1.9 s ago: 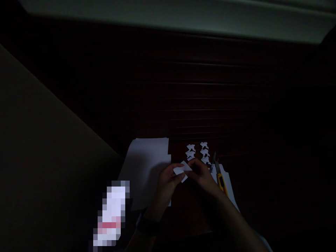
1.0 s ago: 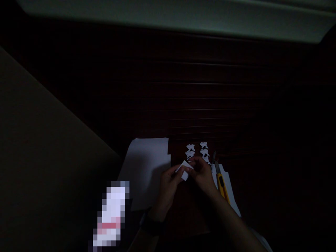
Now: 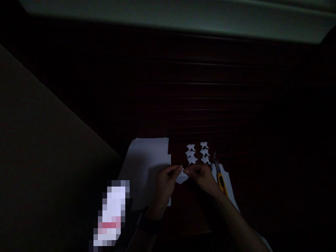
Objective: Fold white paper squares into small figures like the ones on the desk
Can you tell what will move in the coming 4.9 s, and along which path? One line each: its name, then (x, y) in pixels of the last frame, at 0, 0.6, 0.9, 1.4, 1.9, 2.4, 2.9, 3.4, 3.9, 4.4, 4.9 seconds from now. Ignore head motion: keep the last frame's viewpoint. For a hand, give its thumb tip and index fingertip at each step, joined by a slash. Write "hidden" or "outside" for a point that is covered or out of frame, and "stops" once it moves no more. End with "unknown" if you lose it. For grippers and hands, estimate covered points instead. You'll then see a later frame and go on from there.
left hand: (182, 168)/(183, 166) (183, 169)/(185, 172) (184, 170)/(185, 173) (186, 173)/(187, 173) (185, 171)/(185, 171) (184, 170)/(185, 172) (183, 169)/(184, 174) (182, 169)/(182, 169) (184, 171)/(184, 173) (182, 170)/(183, 166) (185, 171)/(186, 168)
right hand: (186, 171)/(184, 172) (185, 175)/(185, 179) (185, 175)/(188, 182) (186, 178)/(188, 182) (184, 178)/(187, 181) (186, 174)/(189, 177) (187, 172)/(188, 174) (190, 165)/(186, 170) (187, 176)/(191, 176) (188, 171)/(189, 173) (187, 168)/(190, 173)

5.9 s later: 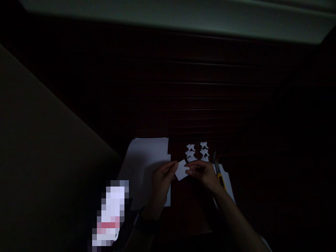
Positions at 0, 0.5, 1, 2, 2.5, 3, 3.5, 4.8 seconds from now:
small folded white paper: (182, 170) (180, 170) (180, 169) (183, 178) (184, 177) (183, 175) (183, 174) (184, 178)
left hand: (177, 165)/(177, 162) (178, 166)/(178, 160) (178, 166)/(179, 160) (184, 171)/(185, 168) (184, 171)/(183, 165) (184, 172)/(183, 165) (184, 171)/(182, 164) (184, 172)/(185, 166)
right hand: (188, 172)/(187, 167) (188, 177)/(185, 166) (191, 173)/(186, 165) (189, 179)/(185, 177) (186, 170)/(186, 171) (188, 166)/(187, 168) (188, 166)/(187, 167) (187, 169)/(187, 167)

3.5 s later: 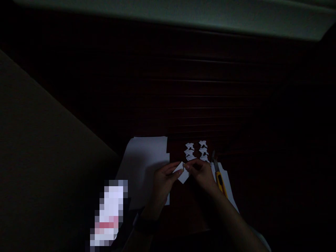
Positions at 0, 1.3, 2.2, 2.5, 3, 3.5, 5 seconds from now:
small folded white paper: (182, 173) (183, 177) (183, 177) (184, 179) (185, 181) (185, 184) (184, 186)
left hand: (183, 170)/(181, 162) (182, 170)/(183, 165) (180, 169)/(183, 173) (180, 169)/(184, 173) (182, 171)/(185, 175) (182, 172)/(184, 178) (182, 176)/(184, 180)
right hand: (187, 165)/(186, 166) (185, 168)/(186, 166) (181, 179)/(185, 169) (182, 179)/(186, 170) (183, 179)/(187, 171) (183, 179)/(187, 173) (182, 183)/(183, 170)

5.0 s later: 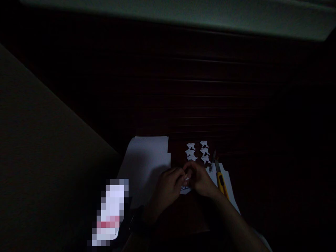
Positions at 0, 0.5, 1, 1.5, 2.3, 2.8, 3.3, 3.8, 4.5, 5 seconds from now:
small folded white paper: (185, 186) (187, 189) (183, 180) (182, 166) (181, 173) (183, 175) (184, 175) (185, 174) stops
left hand: (184, 176)/(186, 181) (186, 180)/(189, 185) (180, 169)/(181, 174) (175, 164)/(177, 165) (178, 167)/(180, 169) (179, 167)/(181, 170) (179, 168)/(180, 171) (180, 169)/(181, 169) stops
right hand: (183, 183)/(184, 170) (187, 185)/(181, 170) (187, 173)/(184, 159) (185, 171)/(182, 163) (184, 180)/(181, 170) (183, 178)/(180, 172) (182, 182)/(177, 174) (182, 175)/(181, 174) (182, 174)/(183, 170) (183, 173)/(183, 167)

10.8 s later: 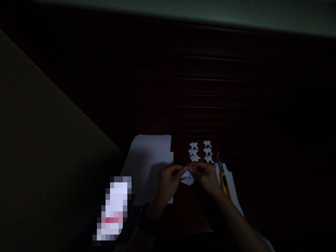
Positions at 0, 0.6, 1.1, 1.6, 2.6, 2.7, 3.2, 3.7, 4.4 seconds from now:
small folded white paper: (187, 176) (186, 175) (188, 176) (188, 179) (187, 182) (187, 182) (189, 185) (189, 185) (187, 181)
left hand: (185, 168)/(187, 170) (183, 168)/(186, 169) (186, 170)/(188, 171) (188, 175)/(187, 175) (187, 176)/(187, 179) (186, 175)/(188, 179) (190, 180)/(188, 185) (192, 181)/(182, 188) (186, 176)/(185, 182)
right hand: (190, 168)/(187, 166) (189, 168)/(186, 164) (190, 165)/(189, 167) (190, 168)/(188, 169) (189, 171)/(187, 174) (188, 171)/(187, 173) (190, 173)/(188, 174) (190, 173)/(188, 173) (188, 175)/(187, 168)

